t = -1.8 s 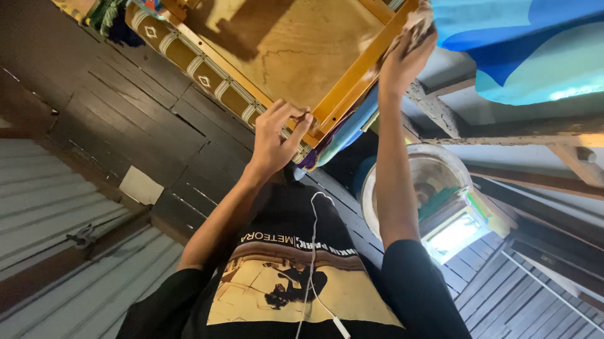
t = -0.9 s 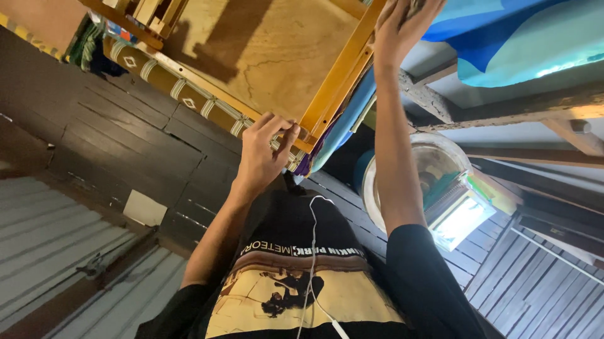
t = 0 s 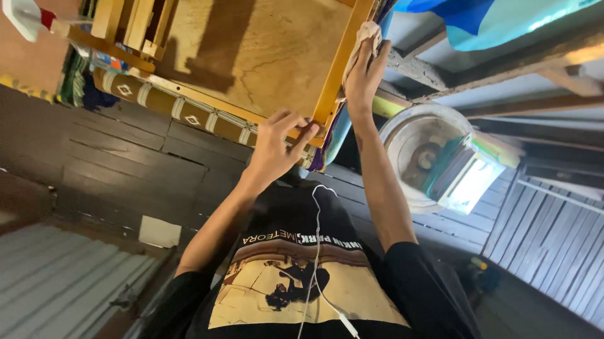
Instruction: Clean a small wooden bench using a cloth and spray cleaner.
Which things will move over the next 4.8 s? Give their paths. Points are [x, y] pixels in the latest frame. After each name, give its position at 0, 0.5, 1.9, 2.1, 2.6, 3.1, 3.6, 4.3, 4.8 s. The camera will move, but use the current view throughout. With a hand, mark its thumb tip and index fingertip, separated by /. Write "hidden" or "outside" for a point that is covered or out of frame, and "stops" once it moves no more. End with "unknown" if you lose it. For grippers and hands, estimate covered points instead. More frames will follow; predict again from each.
crumpled beige cloth: [365, 42] [330, 132] [325, 146] [321, 147] [343, 109] [360, 47] [365, 24] [362, 43] [371, 33]
left hand: [314, 128]/[304, 127] [306, 142]/[294, 135] [305, 154]/[293, 152] [297, 153]/[283, 151] [340, 116]/[323, 124] [343, 100]/[340, 105] [341, 99]/[338, 104] [345, 86]/[351, 68] [344, 93]/[350, 65]
right hand: [368, 43]/[384, 35] [333, 135]/[331, 135] [320, 146]/[324, 153] [314, 146]/[324, 139] [329, 120]/[331, 114] [354, 54]/[362, 42] [365, 33]/[366, 14] [353, 56]/[362, 36] [367, 41]/[379, 25]

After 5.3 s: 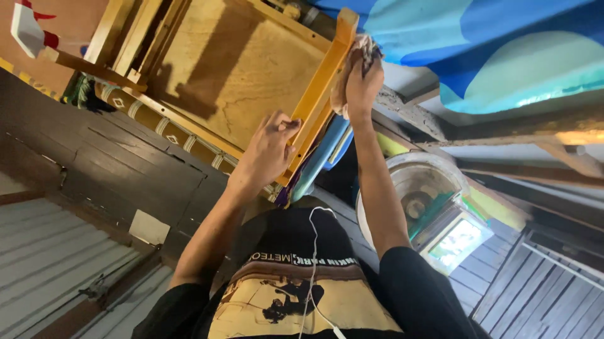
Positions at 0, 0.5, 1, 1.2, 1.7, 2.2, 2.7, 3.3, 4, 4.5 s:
crumpled beige cloth: [359, 55] [357, 56] [359, 60] [353, 71] [357, 60] [364, 59] [339, 106] [337, 151] [315, 186] [319, 175]
left hand: [296, 147]/[303, 122] [294, 143]/[302, 122] [295, 143]/[305, 121] [296, 141]/[306, 123] [298, 144]/[305, 122] [298, 143]/[307, 124] [306, 154]/[305, 133] [298, 212]/[304, 197] [286, 198]/[291, 183] [291, 209]/[293, 186]
right hand: [357, 52]/[359, 58] [357, 54]/[354, 54] [361, 52]/[358, 58] [354, 64]/[354, 73] [355, 62]/[363, 56] [355, 69]/[357, 53] [332, 113]/[338, 99] [325, 151]/[333, 141] [317, 181]/[313, 171] [320, 174]/[319, 164]

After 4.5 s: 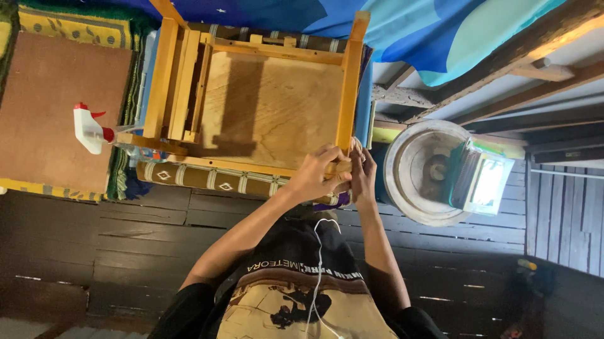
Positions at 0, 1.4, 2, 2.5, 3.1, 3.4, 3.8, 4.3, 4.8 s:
crumpled beige cloth: [353, 153] [351, 67] [343, 8] [343, 39] [344, 115] [351, 119] [361, 159] [313, 185] [276, 156]
left hand: [352, 177]/[343, 161] [363, 138]/[343, 143] [350, 138]/[329, 145] [345, 133]/[330, 141] [338, 122]/[327, 127] [344, 120]/[331, 128] [326, 153]/[318, 150] [302, 164]/[296, 159] [261, 146]/[257, 142]
right hand: [355, 151]/[349, 145] [349, 82]/[354, 74] [345, 21]/[346, 8] [342, 57]/[338, 37] [340, 131]/[335, 120] [341, 128]/[342, 113] [346, 169]/[346, 159] [315, 194]/[317, 184] [275, 170]/[275, 152]

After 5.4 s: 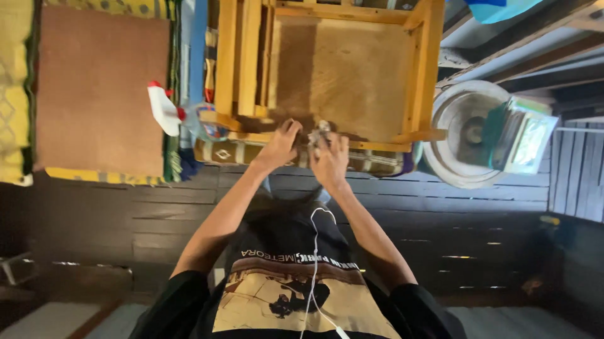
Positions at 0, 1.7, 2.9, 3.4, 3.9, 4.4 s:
crumpled beige cloth: [320, 136] [390, 135] [406, 140] [388, 135] [357, 129] [317, 126]
left hand: [296, 143]/[300, 128] [291, 131]/[300, 125] stops
right hand: [317, 148]/[321, 133] [376, 137]/[388, 130] [397, 138]/[400, 139] [375, 140]/[376, 135] [343, 138]/[344, 133] [313, 133]/[315, 124]

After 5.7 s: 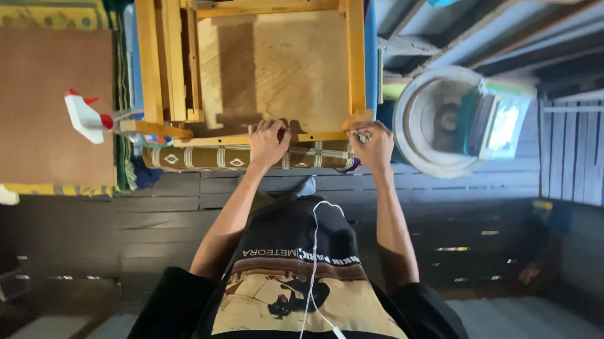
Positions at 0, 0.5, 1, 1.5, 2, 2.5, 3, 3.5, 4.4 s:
crumpled beige cloth: [361, 136] [340, 149] [307, 154] [246, 135] [319, 141] [259, 134] [247, 134] [248, 131] [225, 136]
left hand: [287, 131]/[283, 130] [280, 133]/[274, 132] [268, 138]/[266, 134] [225, 148]/[222, 130] [234, 153]/[234, 134] [230, 153]/[233, 135] [230, 156]/[233, 134] [215, 162]/[206, 129] [214, 143]/[210, 129]
right hand: [352, 133]/[356, 132] [333, 145]/[335, 132] [308, 151]/[318, 147] [244, 142]/[248, 130] [309, 145]/[315, 135] [252, 144]/[256, 133] [245, 141]/[247, 135] [244, 135]/[247, 130] [222, 138]/[222, 130]

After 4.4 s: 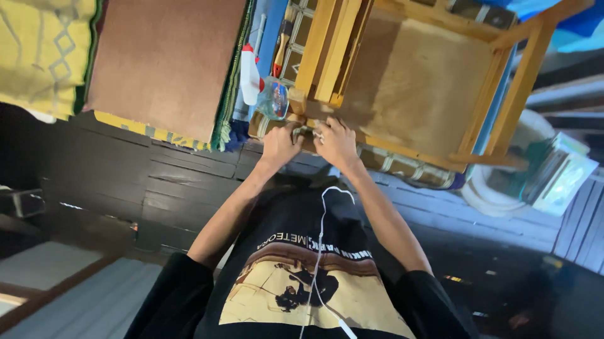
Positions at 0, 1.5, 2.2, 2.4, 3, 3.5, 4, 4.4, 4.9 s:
crumpled beige cloth: [319, 134] [320, 130] [312, 123] [311, 122] [311, 124] [309, 123] [317, 108] [327, 81] [328, 78]
left hand: [302, 137]/[301, 122] [305, 117]/[304, 112] [294, 126]/[300, 104] [294, 127]/[300, 105] [292, 129]/[298, 110] [291, 130]/[296, 109] [294, 115]/[293, 90] [295, 117]/[294, 98] [314, 87]/[306, 78]
right hand: [316, 136]/[317, 128] [323, 121]/[328, 122] [313, 120]/[318, 127] [310, 121]/[316, 127] [306, 120]/[315, 127] [304, 121]/[315, 123] [317, 111]/[326, 102] [334, 75]/[333, 65] [326, 97]/[329, 72]

